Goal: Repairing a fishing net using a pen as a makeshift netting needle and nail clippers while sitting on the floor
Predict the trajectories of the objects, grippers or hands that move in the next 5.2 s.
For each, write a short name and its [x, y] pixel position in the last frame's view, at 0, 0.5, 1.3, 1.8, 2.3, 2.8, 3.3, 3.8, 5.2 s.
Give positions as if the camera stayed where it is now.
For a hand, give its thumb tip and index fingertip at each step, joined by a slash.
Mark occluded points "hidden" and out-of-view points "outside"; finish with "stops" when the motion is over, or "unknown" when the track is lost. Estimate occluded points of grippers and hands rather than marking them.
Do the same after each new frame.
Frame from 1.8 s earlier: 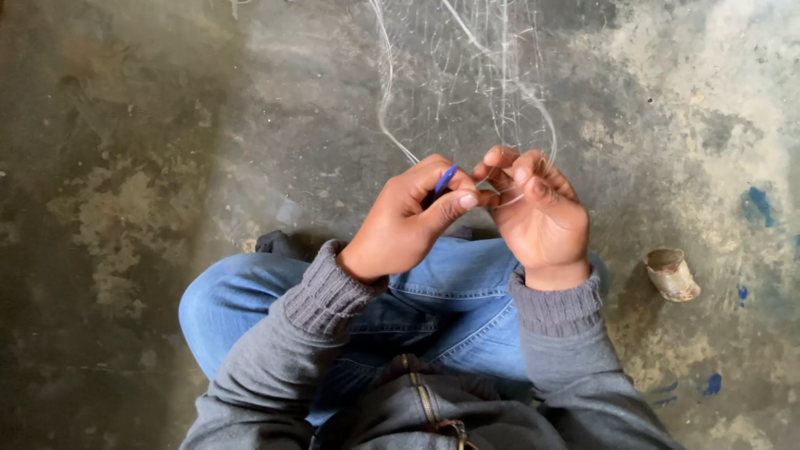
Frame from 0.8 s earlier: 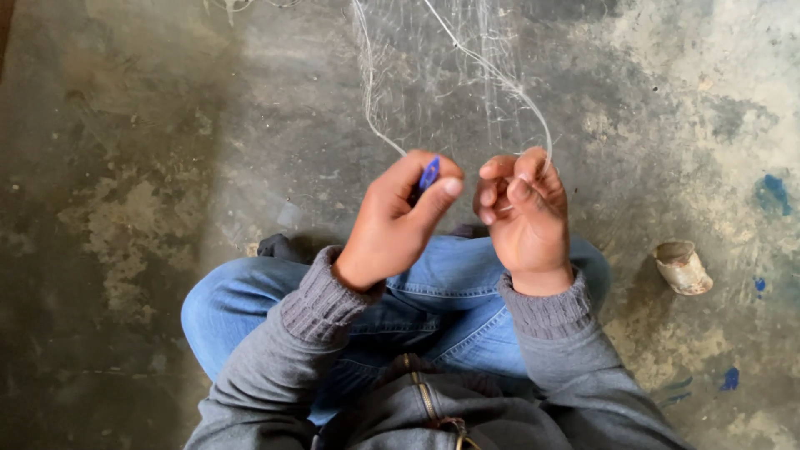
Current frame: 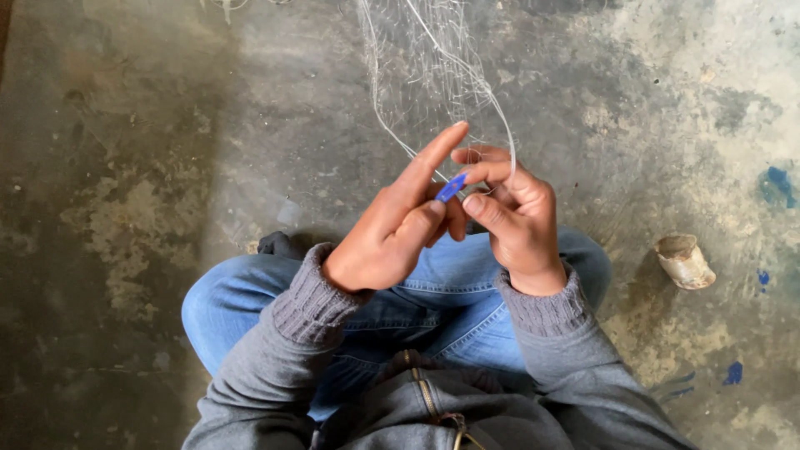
blue pen-like netting needle: [449, 190] [400, 185] [527, 357] [643, 444] [417, 197] [416, 210] [361, 175] [242, 158] [194, 156]
clear fishing net with white cord: [442, 85] [447, 92] [435, 109] [426, 99] [426, 92] [449, 97] [442, 95] [446, 96] [451, 95]
left hand: [438, 206]/[461, 126] [431, 186]/[407, 134] [533, 377]/[541, 366] outside/[665, 449] [445, 191]/[444, 191] [450, 205]/[449, 203] [359, 188]/[391, 176] [254, 167]/[275, 167] [208, 167]/[235, 166]
right hand: [470, 199]/[467, 184] [487, 188]/[481, 190] [502, 182]/[516, 177] [449, 171]/[479, 166] [459, 206]/[491, 204] [468, 211]/[502, 207] [473, 200]/[508, 189] [474, 200]/[508, 189] [479, 193]/[513, 180]

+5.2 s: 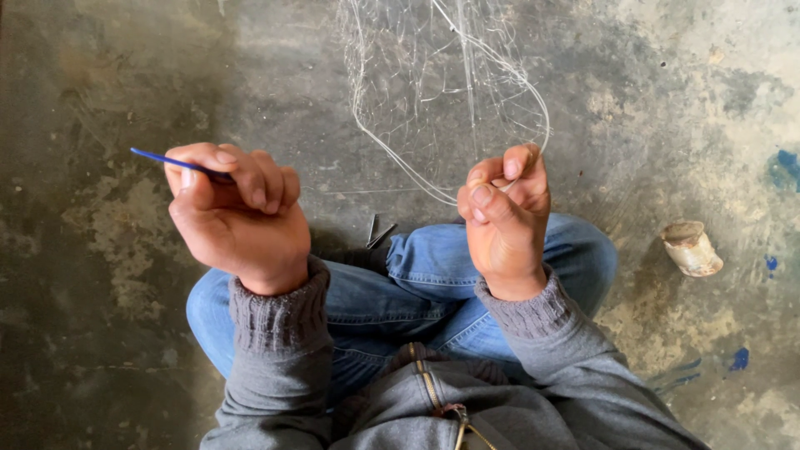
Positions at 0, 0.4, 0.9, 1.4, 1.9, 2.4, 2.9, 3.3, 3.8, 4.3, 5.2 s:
blue pen-like netting needle: [182, 164] [175, 164] [429, 200] [483, 272] [444, 228] [436, 215] [375, 264] [340, 242] [409, 291] [451, 302] [449, 231]
clear fishing net with white cord: [448, 90] [449, 91] [429, 97] [416, 102] [413, 99] [420, 96] [401, 107] [401, 107] [405, 106] [415, 99] [394, 106]
left hand: [197, 175]/[226, 172] [191, 175]/[222, 172] [407, 198]/[415, 186] [493, 283]/[509, 295] [435, 239]/[443, 235] [421, 221]/[431, 210] [365, 278]/[404, 241] [333, 248]/[356, 239] [390, 279]/[423, 280] [442, 314]/[473, 284] [435, 238]/[442, 214]
right hand: [478, 191]/[513, 177] [478, 191]/[512, 177] [461, 219]/[502, 196] [450, 216]/[489, 196] [472, 208]/[507, 182] [464, 210]/[504, 187] [458, 214]/[492, 189] [465, 217]/[495, 192] [463, 217]/[495, 195] [442, 223]/[490, 209] [475, 208]/[459, 205]

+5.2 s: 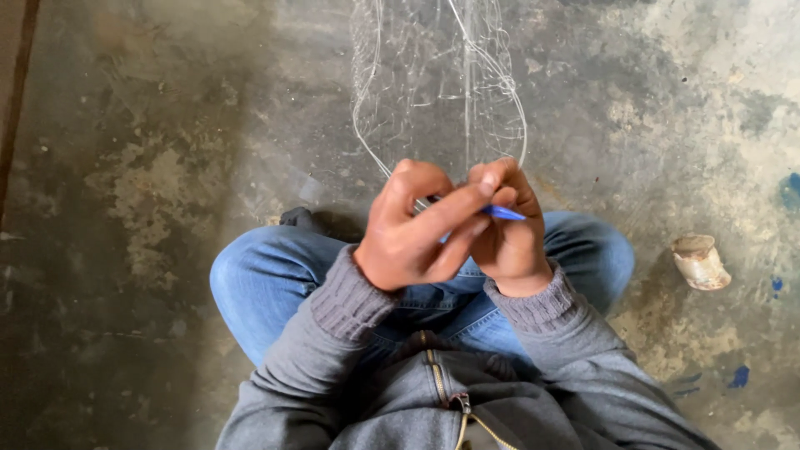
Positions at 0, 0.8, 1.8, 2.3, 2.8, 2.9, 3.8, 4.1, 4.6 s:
blue pen-like netting needle: [490, 210] [412, 259] [486, 188] [494, 430] [473, 138] [489, 97] [495, 100] [478, 159] [575, 364]
clear fishing net with white cord: [438, 90] [479, 81] [476, 83] [487, 73] [481, 54] [482, 39] [451, 40] [456, 47] [489, 65]
left hand: [476, 216]/[485, 192] [444, 259]/[470, 258] [458, 184]/[481, 178] [497, 414]/[502, 407] [451, 147]/[466, 127] [469, 108]/[478, 97] [480, 103]/[483, 110] [469, 166]/[473, 131] [592, 396]/[603, 390]
right hand: [509, 195]/[491, 193] [503, 180]/[528, 155] [515, 173]/[522, 172] [560, 160]/[557, 151] [595, 194]/[589, 180] [592, 209]/[584, 200] [557, 210]/[551, 205] [561, 198]/[552, 194] [530, 195]/[566, 182]

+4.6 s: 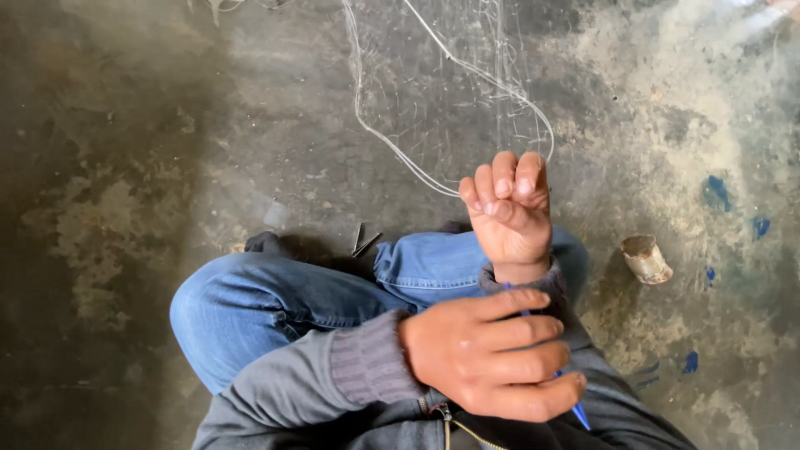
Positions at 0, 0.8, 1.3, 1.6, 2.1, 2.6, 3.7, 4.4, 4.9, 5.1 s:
blue pen-like netting needle: [550, 363] [479, 178] [464, 171] [478, 193] [467, 277] [495, 350] [453, 400] [567, 329] [467, 169] [480, 181]
clear fishing net with white cord: [448, 90] [463, 91] [456, 93] [456, 92] [461, 108] [472, 97] [468, 94] [498, 86] [474, 97] [454, 96]
left hand: [568, 391]/[577, 385] [462, 186]/[481, 172] [455, 174]/[468, 166] [473, 195]/[484, 186] [500, 296]/[494, 302] [500, 347]/[501, 345] [473, 403]/[466, 402] [574, 333]/[579, 326] [459, 169]/[454, 155] [472, 194]/[461, 171]
right hand: [494, 207]/[525, 194] [491, 239]/[510, 208] [485, 245]/[492, 216] [501, 242]/[493, 218] [504, 194]/[502, 184] [506, 201]/[505, 188] [468, 207]/[497, 205] [477, 196]/[495, 191] [500, 182]/[505, 177] [475, 195]/[485, 186]

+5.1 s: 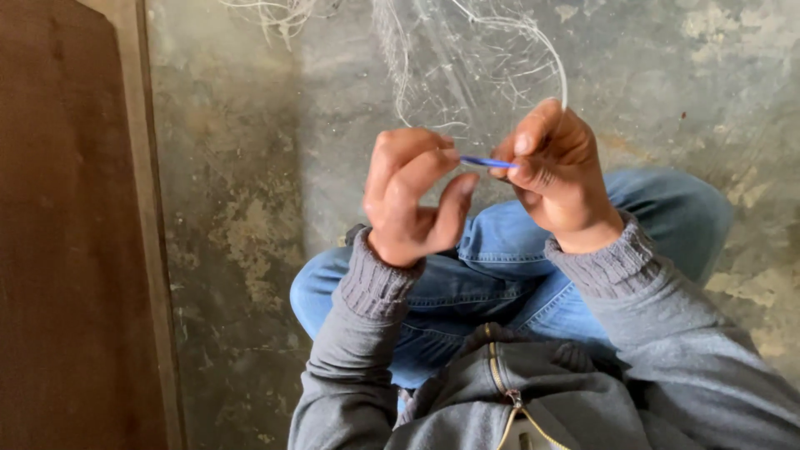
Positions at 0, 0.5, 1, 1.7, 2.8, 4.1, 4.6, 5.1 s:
blue pen-like netting needle: [481, 161] [272, 379] [476, 376] [445, 151] [463, 289] [455, 211] [447, 222] [449, 220]
clear fishing net with white cord: [462, 60] [476, 66] [466, 74] [491, 61] [479, 73] [443, 93] [426, 107] [436, 108]
left hand: [475, 178]/[455, 155] [300, 376]/[298, 357] [471, 362]/[502, 358] [429, 155]/[442, 143] [463, 294]/[473, 287] [454, 214]/[460, 211] [454, 222]/[463, 220] [452, 220]/[460, 217]
right hand: [508, 167]/[524, 152] [492, 170]/[520, 139] [482, 177]/[511, 158] [514, 145]/[522, 139] [539, 120]/[530, 122] [521, 107]/[522, 110] [505, 138]/[486, 120] [519, 99]/[511, 99]

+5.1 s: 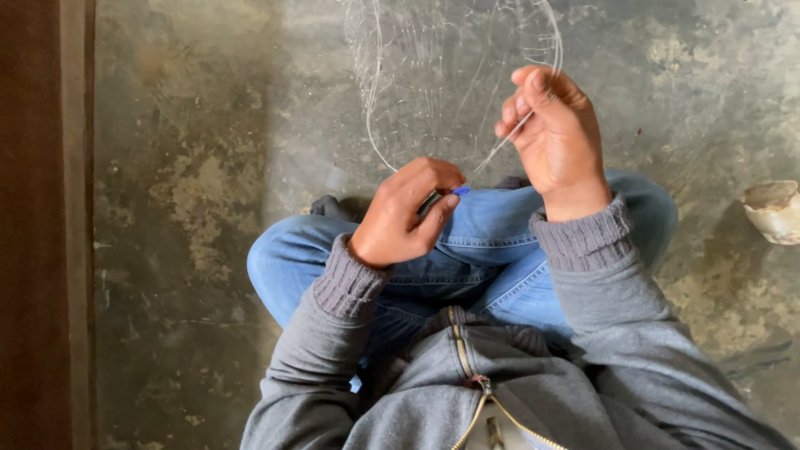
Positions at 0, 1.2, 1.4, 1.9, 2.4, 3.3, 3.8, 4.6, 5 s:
blue pen-like netting needle: [448, 193] [462, 214] [462, 216] [462, 220] [450, 215] [436, 261] [434, 247] [445, 69] [480, 102]
clear fishing net with white cord: [448, 75] [478, 69] [471, 69] [468, 72] [460, 71] [480, 55] [485, 55] [489, 48] [491, 46]
left hand: [451, 192]/[458, 191] [463, 217]/[469, 212] [464, 218]/[471, 215] [461, 224]/[469, 220] [446, 218]/[455, 214] [430, 262]/[439, 258] [435, 251]/[440, 247] [427, 69]/[425, 65] [448, 98]/[454, 89]
right hand: [527, 80]/[518, 81] [596, 95]/[591, 108] [587, 88]/[583, 98] [601, 89]/[597, 112] [596, 88]/[584, 106] [595, 80]/[585, 100] [591, 86]/[582, 99] [556, 129]/[564, 119] [561, 151]/[569, 138]

